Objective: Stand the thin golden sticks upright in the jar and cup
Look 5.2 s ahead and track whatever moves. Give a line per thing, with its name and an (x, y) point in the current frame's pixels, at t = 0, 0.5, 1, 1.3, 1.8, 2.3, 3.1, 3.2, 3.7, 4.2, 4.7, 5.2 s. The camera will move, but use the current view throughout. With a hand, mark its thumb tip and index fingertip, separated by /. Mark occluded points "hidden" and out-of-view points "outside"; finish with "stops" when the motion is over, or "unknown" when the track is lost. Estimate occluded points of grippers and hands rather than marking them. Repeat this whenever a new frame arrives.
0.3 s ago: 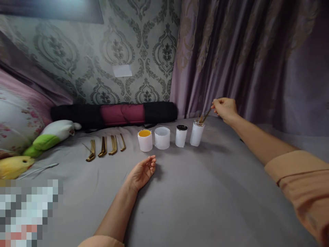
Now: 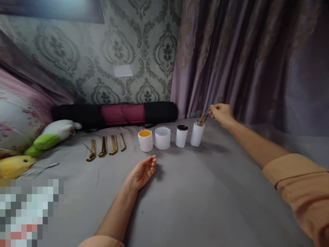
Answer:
right hand: (211, 105)/(210, 109) (209, 110)/(207, 114) (207, 112)/(206, 116) (208, 110)/(206, 115) (206, 114)/(205, 120) (205, 115)/(203, 118) (207, 115)/(205, 118) (208, 115)/(205, 117) (210, 113)/(207, 116) (214, 113)/(210, 116) (211, 114)/(208, 118) (200, 119)/(199, 123)

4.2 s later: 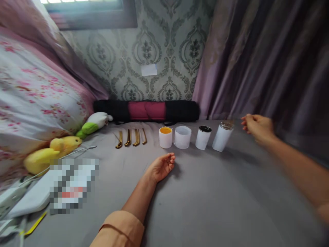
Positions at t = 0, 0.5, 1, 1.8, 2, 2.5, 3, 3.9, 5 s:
left hand: (172, 155)/(173, 154) (171, 155)/(172, 154) (171, 154)/(172, 154) (171, 154)/(172, 153) (171, 154)/(172, 154) (169, 152)/(170, 152) (162, 148)/(162, 147) (147, 137)/(146, 137) (146, 142)/(145, 140)
right hand: (247, 117)/(241, 120) (243, 117)/(240, 122) (229, 121)/(227, 126) (189, 142)/(187, 148) (186, 145)/(185, 151) (185, 148)/(183, 154) stops

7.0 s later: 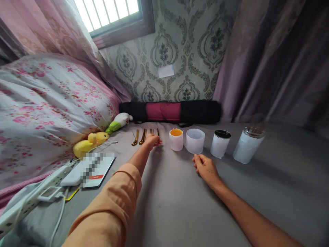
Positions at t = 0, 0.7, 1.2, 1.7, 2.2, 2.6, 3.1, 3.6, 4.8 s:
thin golden stick: (158, 135) (159, 141) (161, 142) (166, 137) (181, 135) (192, 147) (198, 149) (199, 150) (201, 152)
left hand: (160, 139)/(160, 139) (165, 148)/(166, 146) (168, 150)/(170, 149) (173, 155)/(177, 152) (178, 160)/(183, 157) (179, 164)/(185, 159) (183, 164)/(187, 164) (188, 166)/(189, 164) (184, 164)/(187, 164)
right hand: (195, 156)/(193, 162) (194, 156)/(193, 162) (194, 156)/(193, 162) (194, 156)/(193, 162) (193, 156)/(191, 159) (190, 157)/(188, 154) (191, 155)/(189, 155) stops

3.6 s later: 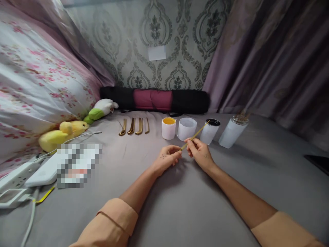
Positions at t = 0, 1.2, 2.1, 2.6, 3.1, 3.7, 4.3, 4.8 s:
thin golden stick: (194, 137) (196, 139) (192, 142) (193, 142) (193, 142) (195, 142) (218, 137) (255, 124)
left hand: (183, 153)/(183, 151) (179, 150)/(182, 151) (178, 151)/(181, 152) (178, 151)/(181, 152) (177, 151)/(179, 152) (177, 152)/(179, 152) (173, 148)/(175, 147) (172, 149)/(174, 147)
right hand: (189, 141)/(185, 142) (191, 142)/(186, 143) (210, 130)/(203, 133) (215, 126)/(210, 129) (213, 126)/(210, 129) (216, 125)/(213, 129) (248, 119)/(244, 124) (300, 105)/(293, 108)

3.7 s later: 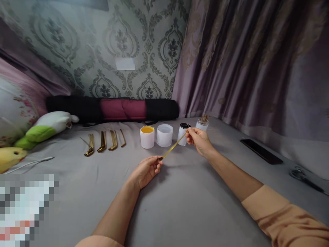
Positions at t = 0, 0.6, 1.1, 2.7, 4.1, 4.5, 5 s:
thin golden stick: (175, 145) (191, 137) (212, 124) hidden (207, 119) stops
left hand: (159, 158)/(162, 158) (155, 156)/(157, 154) stops
right hand: (188, 128)/(187, 132) (208, 121)/(206, 124) (232, 109)/(229, 111) unknown

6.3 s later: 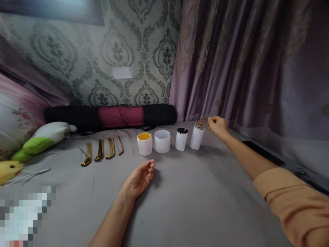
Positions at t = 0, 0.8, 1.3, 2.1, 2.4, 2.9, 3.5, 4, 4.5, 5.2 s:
left hand: (151, 163)/(153, 161) (150, 163)/(152, 161) (150, 163)/(152, 161) (151, 163)/(152, 161) (151, 162)/(152, 161) (150, 161)/(152, 161) (147, 158)/(147, 157) (136, 154)/(135, 153) (122, 149)/(123, 149) (120, 148)/(122, 148)
right hand: (209, 118)/(208, 122) (213, 118)/(209, 124) (213, 122)/(209, 128) (190, 140)/(188, 146) (174, 146)/(173, 152) (167, 150)/(166, 156) stops

